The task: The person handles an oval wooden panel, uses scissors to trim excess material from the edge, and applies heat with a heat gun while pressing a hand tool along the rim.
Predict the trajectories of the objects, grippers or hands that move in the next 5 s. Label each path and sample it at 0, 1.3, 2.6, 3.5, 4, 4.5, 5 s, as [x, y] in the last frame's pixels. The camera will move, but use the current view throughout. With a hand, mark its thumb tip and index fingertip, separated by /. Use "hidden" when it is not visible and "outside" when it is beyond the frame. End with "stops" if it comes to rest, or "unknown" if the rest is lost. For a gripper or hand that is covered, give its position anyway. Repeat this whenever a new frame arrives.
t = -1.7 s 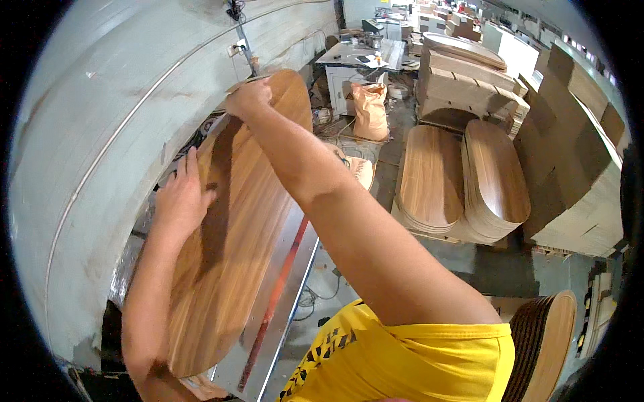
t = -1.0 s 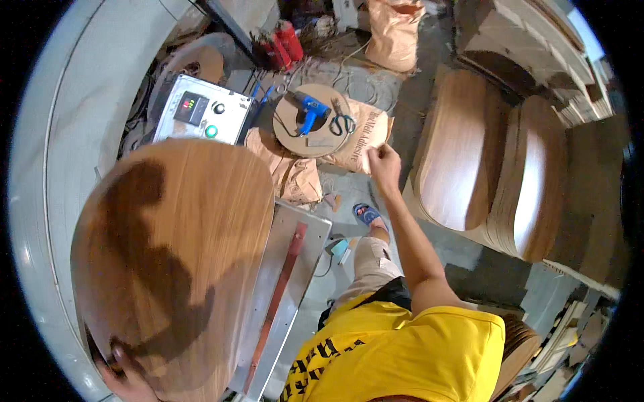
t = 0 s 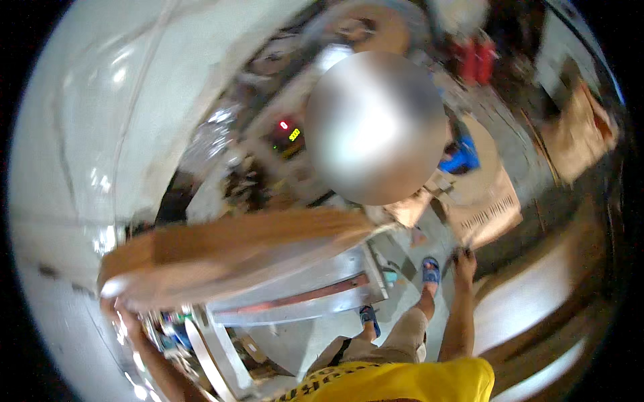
oval wooden panel: [231, 256] [157, 318] [170, 309] [159, 314] [159, 317] stops
blue-handled scissors: [465, 255] [146, 390] outside [133, 390] stops
left hand: [131, 282]/[109, 265] [135, 296]/[130, 267] [135, 287]/[126, 258] [139, 290]/[131, 259] stops
right hand: [461, 247]/[462, 244] [229, 401]/[237, 363] [211, 385]/[223, 370] [207, 386]/[216, 365] [206, 383]/[220, 365] [204, 381]/[217, 367] [202, 376]/[215, 369]

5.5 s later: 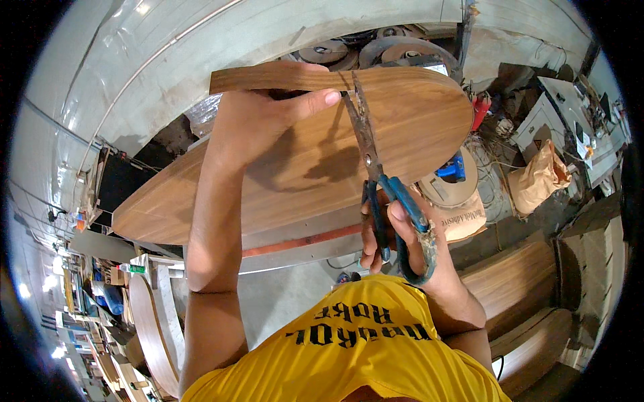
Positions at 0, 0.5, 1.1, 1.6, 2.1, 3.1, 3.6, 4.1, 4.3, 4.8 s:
oval wooden panel: [300, 159] [300, 156] [300, 157] [304, 155] [305, 155] [284, 174] [237, 217] [273, 181] [281, 183] [299, 178]
blue-handled scissors: [375, 173] [370, 163] [366, 156] [364, 153] [363, 152] [497, 99] [289, 87] hidden hidden outside
wood-grain edge banding piece: [277, 79] [275, 80] [274, 84] [274, 89] [273, 90] [243, 91] [247, 108] [502, 21] [511, 6] outside
left hand: [334, 99]/[314, 76] [335, 100]/[317, 77] [334, 103]/[315, 78] [334, 107]/[316, 81] [334, 106]/[314, 83] [306, 138]/[301, 100] [338, 182]/[332, 141] [382, 148]/[357, 107] [379, 161]/[365, 128] [374, 170]/[365, 132]
right hand: [388, 201]/[378, 212] [381, 189]/[372, 203] [372, 184]/[365, 193] [369, 180]/[359, 188] [369, 180]/[361, 198] [425, 181]/[437, 122] [297, 163]/[330, 95] [510, 10]/outside [518, 3]/outside outside

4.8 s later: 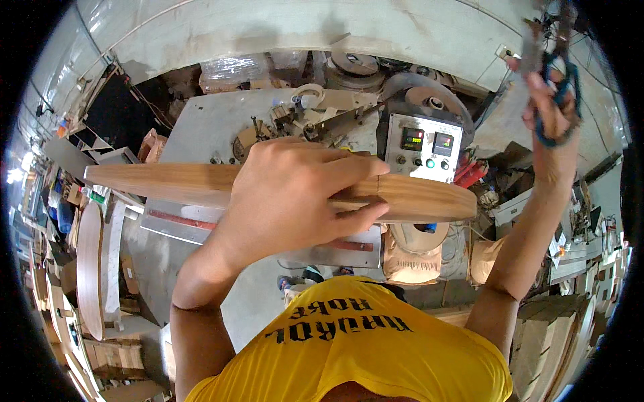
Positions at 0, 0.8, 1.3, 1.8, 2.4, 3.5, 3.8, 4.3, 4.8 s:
oval wooden panel: [287, 189] [354, 184] [356, 182] [343, 209] [289, 167] [305, 172] [344, 148] [328, 155] [331, 153]
blue-handled scissors: [558, 65] [326, 121] [332, 123] [478, 164] [413, 258] hidden hidden hidden hidden
blue heat gun: [428, 227] [428, 227] [428, 227] [428, 227] [428, 227] [478, 237] [533, 255] [497, 250] [472, 238]
left hand: [357, 205]/[363, 169] [349, 229]/[351, 180] [347, 218]/[342, 173] [280, 159]/[254, 113] [282, 75]/[251, 43] [236, 95]/[211, 62] [349, 89]/[330, 71] [354, 68]/[342, 60] [356, 59]/[339, 51]
right hand: [514, 73]/[517, 65] [337, 139]/[345, 122] [339, 139]/[347, 125] [477, 167]/[474, 166] [404, 260]/[413, 269] [460, 236]/[459, 236] [519, 251]/[517, 256] [489, 276]/[506, 275] [475, 255]/[494, 251]

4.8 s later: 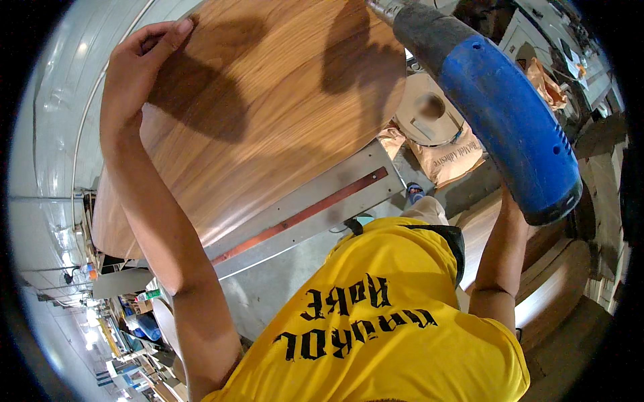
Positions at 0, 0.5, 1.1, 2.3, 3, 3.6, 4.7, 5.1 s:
oval wooden panel: [257, 116] [243, 114] [243, 115] [257, 108] [250, 115] [241, 117] stops
blue heat gun: [488, 100] [485, 84] [490, 90] [465, 118] [456, 105] [426, 104] [414, 120] [431, 115]
left hand: [187, 24]/[180, 31] [191, 30]/[187, 26] [197, 27]/[188, 28] [195, 29]/[184, 31] [195, 33]/[185, 34] stops
right hand: [505, 121]/[525, 104] [497, 112]/[519, 91] [490, 112]/[517, 88] [501, 124]/[504, 106] [492, 99]/[500, 75] [471, 89]/[485, 62] [460, 94]/[480, 56] [472, 95]/[493, 69]

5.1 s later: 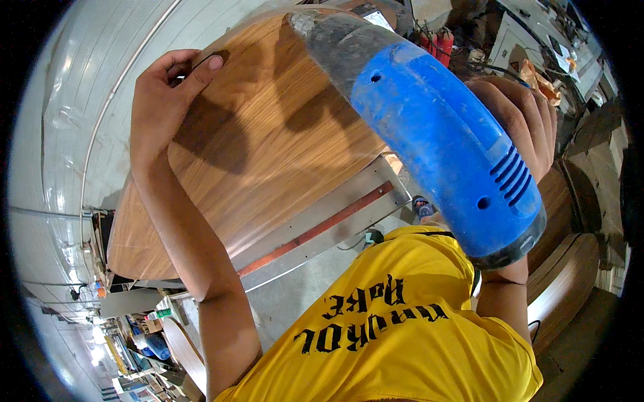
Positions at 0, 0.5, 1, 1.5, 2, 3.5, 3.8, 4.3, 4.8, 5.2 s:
blue heat gun: [428, 129] [448, 126] [453, 134] [446, 134] [438, 131] [458, 130] [445, 130] [412, 140] [429, 138] [450, 129]
left hand: [218, 60]/[203, 60] [214, 65]/[199, 64] [211, 68]/[197, 68] [214, 70]/[199, 70] [220, 71]/[207, 70] [218, 66]/[205, 67] [219, 66]/[206, 66] [218, 70]/[206, 69] [212, 76]/[201, 73] [210, 75]/[199, 72]
right hand: [462, 108]/[477, 84] [480, 116]/[490, 95] [485, 127]/[491, 112] [479, 124]/[486, 107] [469, 114]/[479, 93] [488, 125]/[495, 109] [476, 121]/[485, 104] [450, 122]/[459, 95] [465, 125]/[475, 103] [480, 120]/[488, 105]

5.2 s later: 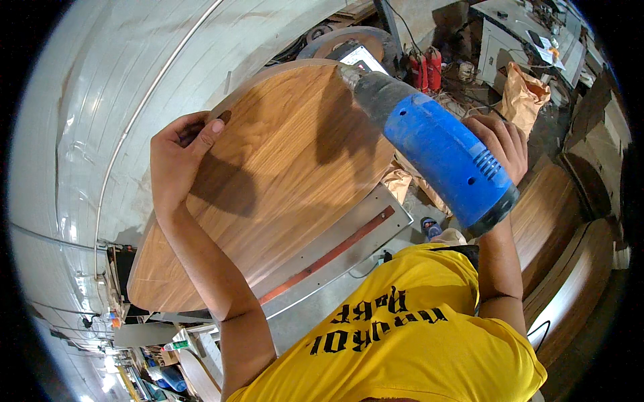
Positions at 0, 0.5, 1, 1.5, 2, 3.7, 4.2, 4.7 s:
blue heat gun: [435, 149] [465, 104] [414, 10] [390, 12] [371, 13] hidden hidden [300, 33]
left hand: [222, 121]/[211, 118] [221, 123]/[210, 119] [225, 122]/[213, 121] [228, 129]/[214, 125] [228, 128]/[214, 125] [236, 129]/[219, 123] [239, 138]/[218, 122] [237, 137]/[215, 125]
right hand: [460, 136]/[466, 121] [480, 123]/[490, 102] outside outside outside unknown

